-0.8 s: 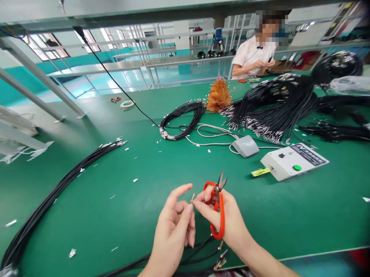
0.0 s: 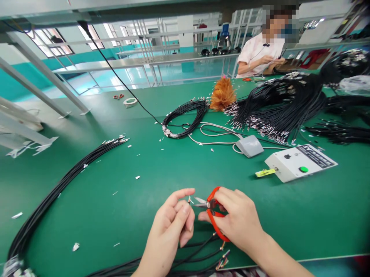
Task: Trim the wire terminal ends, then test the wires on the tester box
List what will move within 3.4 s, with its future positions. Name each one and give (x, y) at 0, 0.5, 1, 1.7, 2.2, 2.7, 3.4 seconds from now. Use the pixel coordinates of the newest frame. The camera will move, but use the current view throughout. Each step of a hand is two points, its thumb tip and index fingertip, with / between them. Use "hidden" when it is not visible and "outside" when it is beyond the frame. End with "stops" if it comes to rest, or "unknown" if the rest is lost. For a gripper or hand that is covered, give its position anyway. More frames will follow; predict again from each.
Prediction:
red-handled scissors: (214, 209) (213, 209) (213, 209) (220, 210) (209, 206) (208, 205) (217, 213)
left hand: (191, 201)/(194, 192) (195, 204)/(196, 195) (196, 203)/(196, 194) (195, 204)/(189, 206) (191, 205)/(189, 214) (191, 204)/(190, 212) (198, 202)/(191, 209)
right hand: (202, 209)/(217, 211) (204, 205)/(216, 209) (204, 206)/(219, 212) (203, 205)/(215, 212) (201, 204)/(212, 207) (205, 199)/(214, 209) (208, 209)/(220, 213)

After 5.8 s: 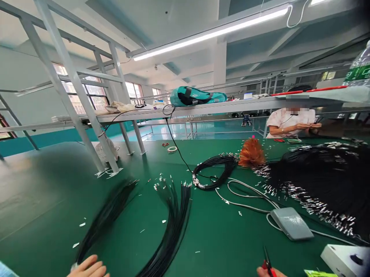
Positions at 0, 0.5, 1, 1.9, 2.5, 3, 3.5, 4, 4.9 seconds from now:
bundle of black cables with white tips: (173, 235) (177, 224) (153, 257) (172, 252) stops

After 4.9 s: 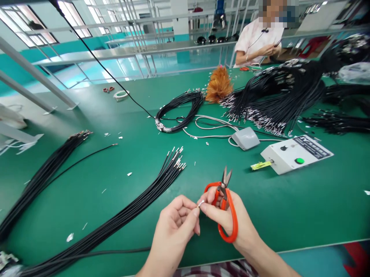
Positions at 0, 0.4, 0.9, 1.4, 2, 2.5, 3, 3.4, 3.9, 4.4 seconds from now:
red-handled scissors: (224, 202) (225, 201) (221, 200) (220, 151) (226, 199) (230, 200) (213, 215) (237, 205) (230, 204) (229, 206)
single black cable: (121, 251) (130, 247) (191, 205) (188, 207) (133, 242) (148, 231) (149, 221) (152, 235) (152, 231) (150, 234)
left hand: (204, 205)/(197, 215) (201, 206)/(199, 215) (200, 204)/(197, 212) (197, 201)/(196, 208) (202, 206)/(200, 212) (201, 205)/(202, 211) (200, 210)/(204, 213) (204, 205)/(204, 211) (204, 204)/(205, 203) (204, 203)/(201, 207)
right hand: (200, 206)/(211, 202) (199, 203)/(211, 201) (197, 201)/(209, 200) (208, 150)/(212, 149) (204, 197)/(211, 197) (207, 200)/(211, 198) (218, 205)/(209, 210) (215, 199)/(219, 203) (207, 198)/(215, 202) (205, 200)/(214, 205)

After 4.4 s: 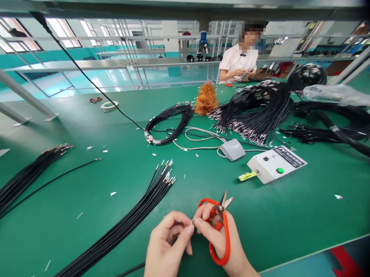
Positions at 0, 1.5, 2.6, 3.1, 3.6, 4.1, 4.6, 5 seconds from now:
red-handled scissors: (219, 224) (212, 262) (213, 266) (210, 268) (219, 261) (219, 264) (237, 224) (220, 215)
single black cable: (133, 269) outside outside outside outside outside outside outside
left hand: (193, 223)/(190, 228) (188, 217)/(185, 224) (186, 220)/(186, 225) (188, 223)/(187, 229) (184, 219)/(185, 227) (174, 212)/(178, 233) (178, 253)/(182, 247) (161, 197)/(165, 199)
right hand: (195, 219)/(204, 224) (201, 244)/outside (200, 247)/outside (194, 247)/outside (206, 241)/outside (212, 238)/outside (237, 203)/(231, 235) (218, 196)/(214, 225)

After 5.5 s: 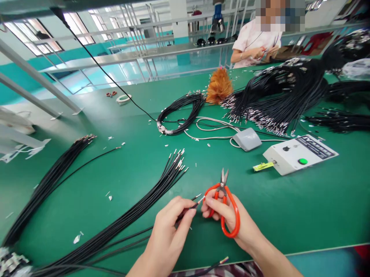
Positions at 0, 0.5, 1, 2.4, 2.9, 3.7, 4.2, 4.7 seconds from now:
red-handled scissors: (224, 202) (216, 192) (224, 212) (220, 233) (221, 230) (222, 199) (214, 202) (225, 189)
single black cable: (127, 248) (123, 264) (126, 256) (124, 259) (126, 260) (125, 259) (185, 251) (125, 264)
single black cable: (127, 238) (133, 226) stops
left hand: (193, 211)/(199, 212) (194, 225)/(194, 233) (199, 219)/(199, 227) (196, 208)/(194, 217) (198, 211)/(195, 221) (198, 213)/(195, 222) (203, 226)/(202, 239) (201, 211)/(195, 216)
right hand: (205, 198)/(204, 204) (197, 185)/(195, 191) (203, 215)/(209, 212) (202, 234)/(225, 234) (205, 232)/(225, 233) (198, 209)/(210, 203) (196, 203)/(206, 199) (206, 191)/(215, 190)

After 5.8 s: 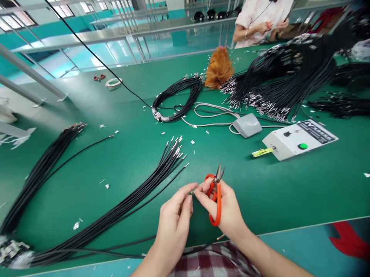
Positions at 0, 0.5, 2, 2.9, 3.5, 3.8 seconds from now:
red-handled scissors: (216, 195) (208, 200) (222, 175) (220, 196) (216, 201) (209, 211)
single black cable: (126, 245) (121, 249) (126, 256) stops
single black cable: (130, 213) (130, 213) (129, 215) (124, 235) (119, 237) (117, 238)
left hand: (193, 199)/(197, 189) (184, 190)/(188, 184) (182, 177)/(187, 178) (191, 201)/(192, 209) (187, 196)/(190, 200) (188, 195)/(190, 200)
right hand: (195, 192)/(203, 193) (197, 200)/(209, 199) (213, 164)/(204, 173) (197, 196)/(205, 194) (196, 199)/(203, 198) (193, 212)/(211, 213)

